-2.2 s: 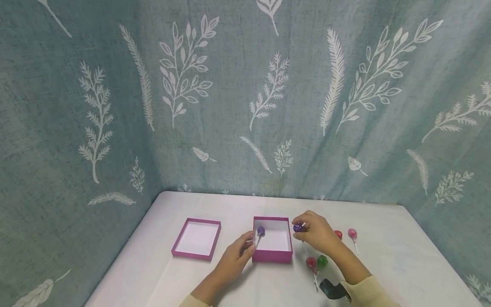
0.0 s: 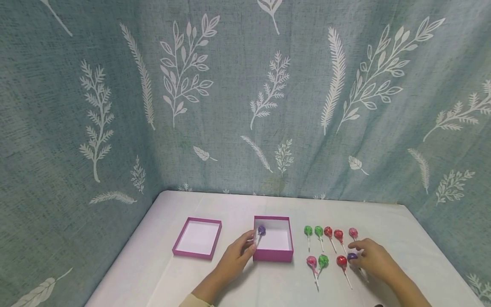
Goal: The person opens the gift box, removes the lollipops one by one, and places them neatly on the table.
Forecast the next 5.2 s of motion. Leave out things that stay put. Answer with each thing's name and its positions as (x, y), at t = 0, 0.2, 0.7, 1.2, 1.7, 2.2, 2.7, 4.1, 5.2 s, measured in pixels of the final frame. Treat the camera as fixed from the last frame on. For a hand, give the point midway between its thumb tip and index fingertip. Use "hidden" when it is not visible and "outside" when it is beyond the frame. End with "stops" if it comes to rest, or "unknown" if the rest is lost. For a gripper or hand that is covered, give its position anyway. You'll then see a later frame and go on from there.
purple lollipop: (262, 230) (262, 230) (262, 230) (262, 230) (262, 230) (262, 230) (260, 234) (265, 227) (290, 231)
right hand: (341, 254) (337, 244) (297, 231) (268, 231) (259, 231) (253, 234) (252, 234) (254, 226) (278, 228)

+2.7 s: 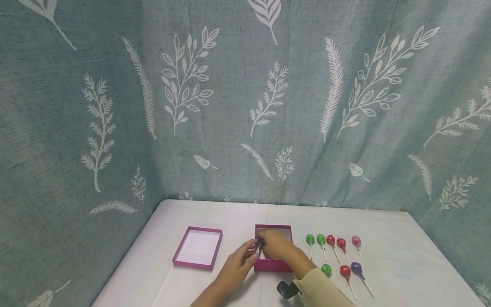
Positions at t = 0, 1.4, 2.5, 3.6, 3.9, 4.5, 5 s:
purple lollipop: (261, 242) (266, 235) (291, 239) (336, 250) (338, 258) (334, 258) (333, 258)
right hand: (253, 242) (255, 234) (280, 236) (324, 248) (326, 255) stops

